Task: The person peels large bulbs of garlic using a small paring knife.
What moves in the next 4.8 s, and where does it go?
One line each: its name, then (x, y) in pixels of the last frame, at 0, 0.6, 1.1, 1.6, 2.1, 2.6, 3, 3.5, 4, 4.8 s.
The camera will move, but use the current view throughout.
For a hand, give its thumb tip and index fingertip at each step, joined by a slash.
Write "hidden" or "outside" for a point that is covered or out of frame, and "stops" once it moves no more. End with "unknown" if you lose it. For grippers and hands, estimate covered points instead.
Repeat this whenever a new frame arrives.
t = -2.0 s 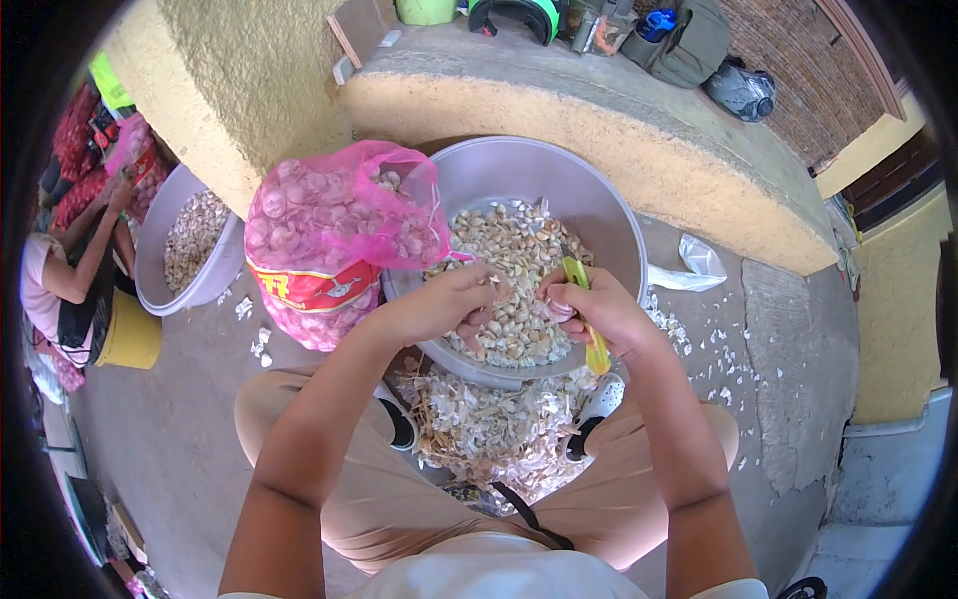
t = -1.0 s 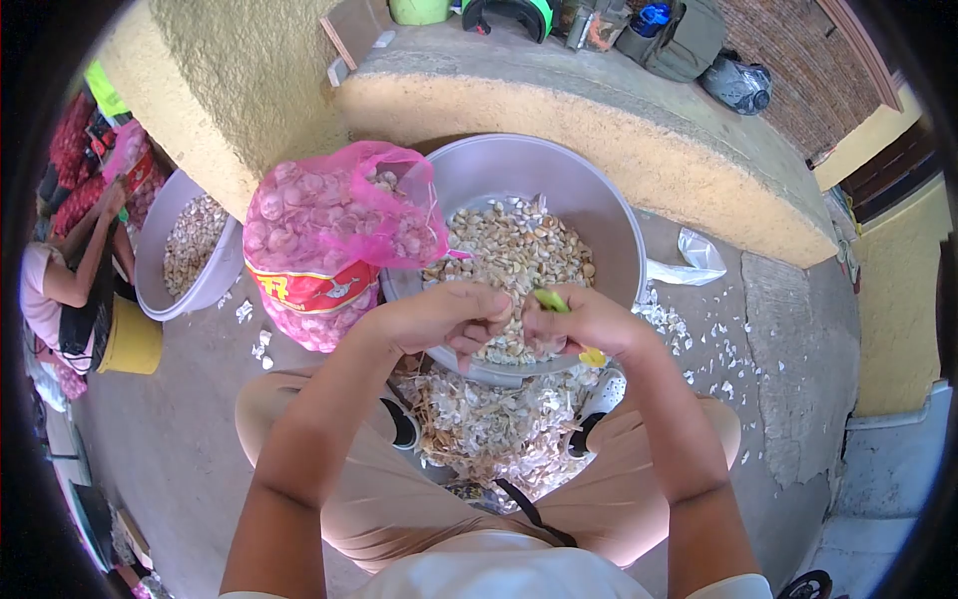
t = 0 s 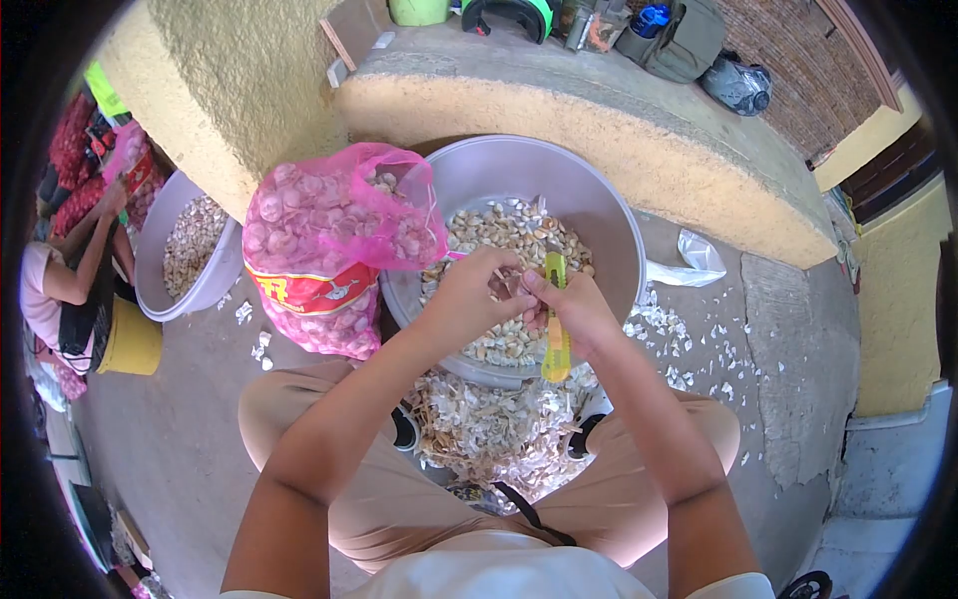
yellow-green utility knife: (557, 314) (561, 306) (571, 300) (541, 288) (543, 287) (551, 312) (549, 314) (546, 324) (546, 320) (548, 316)
left hand: (528, 302)/(515, 266) (518, 296)/(513, 273) (514, 281)/(514, 259) (516, 280)/(516, 285) (499, 283)/(512, 288) (517, 289)/(505, 268) (513, 281)/(498, 288) (512, 265)/(524, 294) (496, 250)/(513, 281) (504, 268)/(501, 268)
right hand: (529, 274)/(520, 284) (538, 269)/(528, 281) (534, 268)/(538, 260) (515, 294)/(527, 265) (518, 288)/(521, 266) (518, 280)/(518, 272) (508, 296)/(513, 291) (526, 276)/(524, 282) (533, 267)/(522, 278) (515, 273)/(513, 274)

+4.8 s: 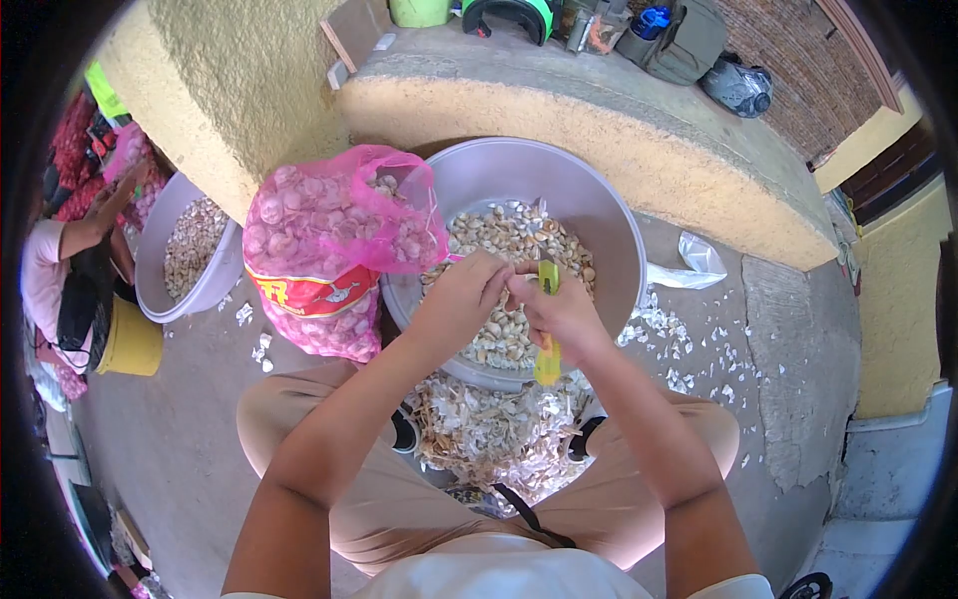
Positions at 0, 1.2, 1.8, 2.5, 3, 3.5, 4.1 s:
yellow-green utility knife: (548, 320) (555, 312) (561, 310) (553, 313) (540, 317) (533, 319) (576, 296)
left hand: (504, 272)/(501, 272) (501, 269)/(501, 275) (492, 314)/(486, 328) (509, 303)/(502, 283) (511, 307)/(499, 284) (502, 306)/(493, 287) (491, 288)/(482, 273)
right hand: (515, 278)/(514, 278) (520, 282)/(513, 270) (534, 275)/(516, 261) (511, 290)/(514, 276) (511, 279)/(507, 281) (508, 284)/(503, 292) (553, 249)/(549, 264)

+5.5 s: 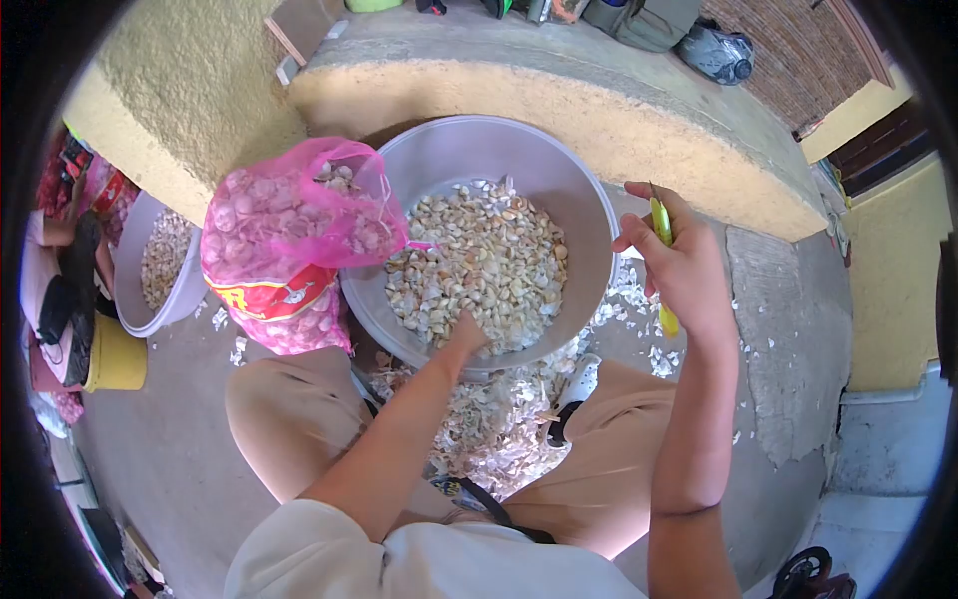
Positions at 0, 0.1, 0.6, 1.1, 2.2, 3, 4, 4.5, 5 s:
yellow-green utility knife: (663, 258) (661, 261) (643, 253) (658, 246) (594, 243) (595, 249) (591, 245) (598, 238) (589, 235)
left hand: (483, 335)/(469, 325) (476, 337)/(465, 332) (533, 368)/(538, 357) (535, 342)/(539, 332) (472, 427)/(484, 416) (510, 349)/(520, 332) (437, 304)/(431, 288) (424, 304)/(425, 303) (435, 270)/(424, 274)
right hand: (629, 222)/(631, 198) (625, 222)/(628, 198) (604, 215)/(598, 199) (631, 244)/(625, 225) (567, 252)/(575, 233) (572, 259)/(579, 238) (566, 252)/(567, 226) (572, 245)/(576, 223) (566, 241)/(569, 221)

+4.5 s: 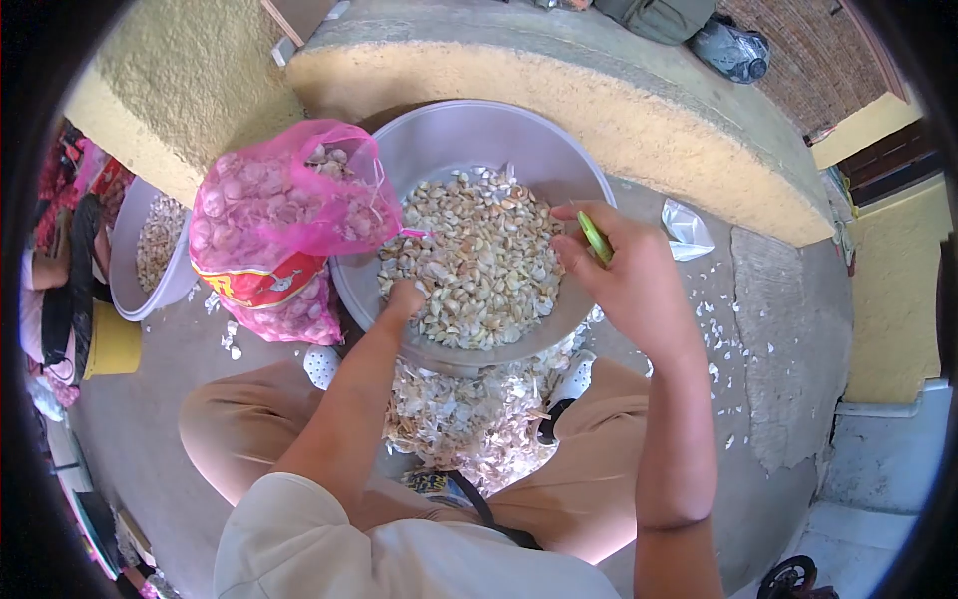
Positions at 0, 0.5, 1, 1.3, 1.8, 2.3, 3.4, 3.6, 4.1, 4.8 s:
yellow-green utility knife: (596, 238) (586, 234) (595, 241) (607, 235) (668, 226) (663, 231) (659, 254) (646, 254) (622, 248) (600, 247)
left hand: (416, 294)/(417, 293) (429, 258)/(418, 262) (453, 277)/(439, 263) (441, 284)/(433, 289) (458, 325)/(445, 322) (539, 310)/(548, 303) (465, 330)/(465, 327) (456, 421)/(457, 416) (497, 350)/(487, 328) (470, 329)/(459, 330)
right hand: (566, 245)/(572, 220) (560, 241)/(565, 217) (567, 250)/(572, 222) (579, 243)/(579, 214) (631, 232)/(633, 206) (631, 235)/(635, 211) (629, 257)/(634, 228) (619, 256)/(624, 230) (596, 258)/(603, 234) (576, 260)/(579, 231)

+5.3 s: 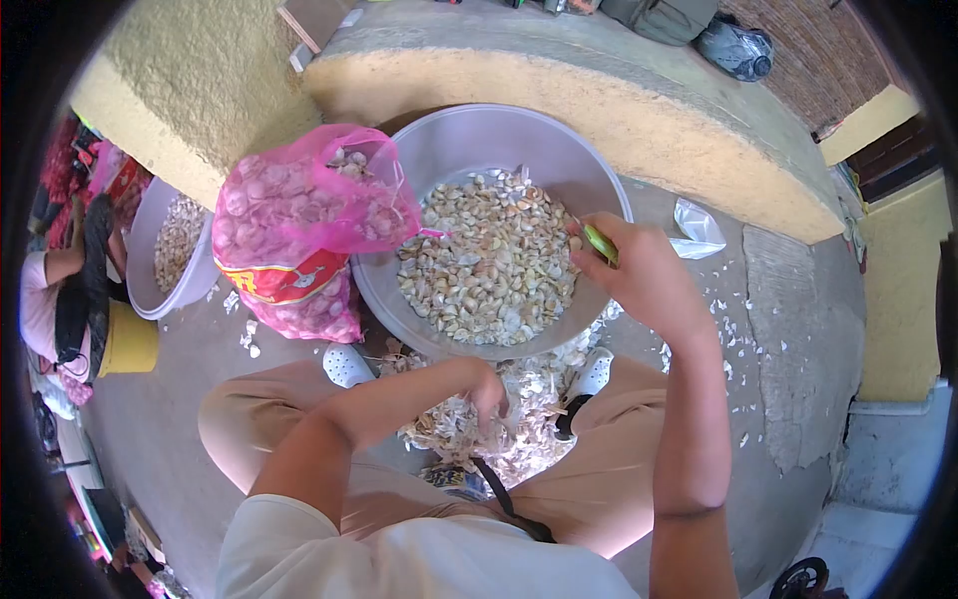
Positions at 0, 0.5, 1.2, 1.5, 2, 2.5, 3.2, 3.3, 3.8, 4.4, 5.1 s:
yellow-green utility knife: (600, 243) (611, 242) (606, 244) (603, 241) (600, 247) (603, 252) (612, 248) (610, 250) (602, 254) (582, 244) (561, 240)
pink mesh sack of garlic: (302, 229) (302, 229) (302, 229) (302, 229) (302, 229) (302, 229) (302, 229) (302, 229) (302, 229) (304, 222) (246, 210)
handful of garlic skins: hidden hidden (492, 337) (492, 308) (484, 304) hidden hidden hidden hidden hidden hidden
left hand: (488, 423)/(503, 406) (488, 342)/(490, 339) (497, 335)/(503, 334) (490, 291)/(502, 293) (490, 286)/(487, 286) (462, 315)/(466, 318) (516, 345)/(527, 329) (510, 323)/(522, 311) (505, 358)/(513, 349) (376, 186)/(370, 177) (95, 149)/(108, 143)
right hand: (581, 254)/(582, 229) (594, 257)/(601, 236) (588, 256)/(589, 231) (585, 255)/(585, 231) (583, 262)/(587, 237) (589, 264)/(588, 243) (597, 263)/(598, 240) (595, 264)/(599, 242) (585, 267)/(587, 238) (565, 258)/(568, 230) (545, 256)/(546, 229)

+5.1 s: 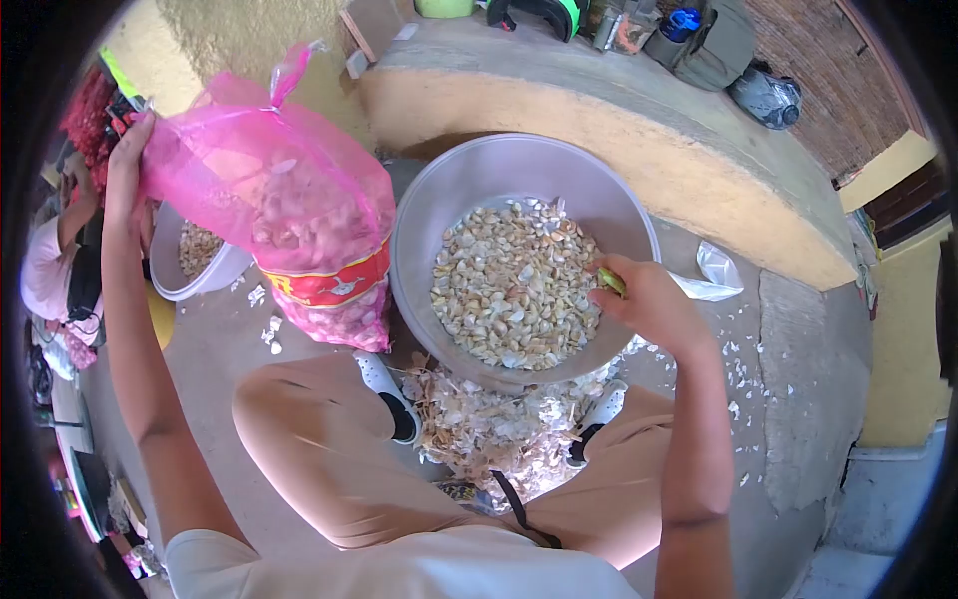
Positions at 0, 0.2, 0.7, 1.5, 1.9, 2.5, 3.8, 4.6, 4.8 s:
yellow-green utility knife: (611, 280) (601, 285) (585, 292) (574, 293) (570, 295) (571, 301) (561, 287) (548, 333) (552, 325)
pink mesh sack of garlic: (299, 210) (302, 224) (337, 228) (355, 214) stops
whole white garlic bulb: hidden hidden hidden hidden hidden (331, 175) (524, 270) (512, 305) (522, 292)
left hand: (149, 116)/(163, 114) (167, 175)/(181, 181) (324, 155)/(320, 146) (375, 166)/(368, 155) (384, 178)/(378, 171) (337, 200)/(329, 169) (537, 300)/(519, 247) (522, 330)/(531, 285) (532, 323)/(533, 269)
right hand: (597, 294)/(598, 268) (586, 300)/(585, 274) (572, 307)/(576, 285) (560, 301)/(565, 285) (558, 302)/(563, 283) (557, 316)/(562, 294) (527, 259)/(537, 262) (514, 294)/(529, 290) (523, 287)/(535, 284)

